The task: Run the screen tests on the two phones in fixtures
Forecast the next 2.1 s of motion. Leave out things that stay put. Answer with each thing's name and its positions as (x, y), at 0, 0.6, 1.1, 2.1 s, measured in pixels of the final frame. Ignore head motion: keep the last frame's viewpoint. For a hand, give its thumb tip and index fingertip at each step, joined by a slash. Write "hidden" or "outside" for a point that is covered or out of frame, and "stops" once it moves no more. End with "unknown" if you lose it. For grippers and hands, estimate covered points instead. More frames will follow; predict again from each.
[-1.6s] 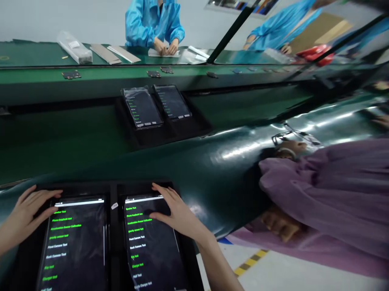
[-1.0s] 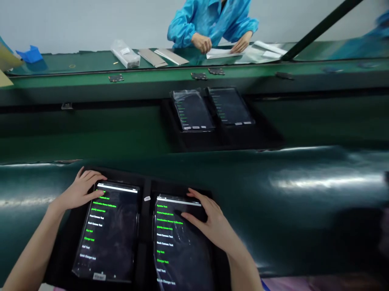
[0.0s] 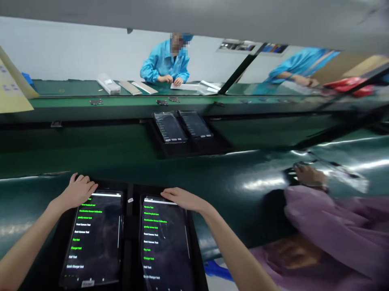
black tablet with screen film: (96, 238) (95, 236) (96, 237) (103, 196)
black tablet with screen film: (165, 242) (158, 203) stops
left hand: (89, 188)/(96, 188) (94, 185)/(90, 191) (116, 185)/(105, 201) (93, 184)/(85, 164)
right hand: (158, 193)/(164, 204) (144, 186)/(150, 160) (175, 190)/(183, 177) (184, 199)/(185, 190)

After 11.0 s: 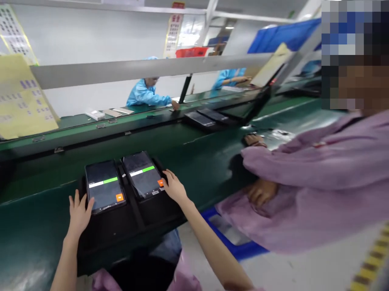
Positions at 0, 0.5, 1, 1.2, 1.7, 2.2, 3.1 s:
left hand: (91, 200)/(86, 196) (88, 200)/(85, 198) (89, 204)/(87, 198) (90, 204)/(87, 198) (91, 207)/(88, 195) stops
right hand: (163, 179)/(162, 173) (165, 179)/(165, 172) (143, 190)/(154, 170) (149, 184)/(160, 169) (164, 178)/(172, 174) (164, 179)/(172, 175) (163, 180)/(169, 177)

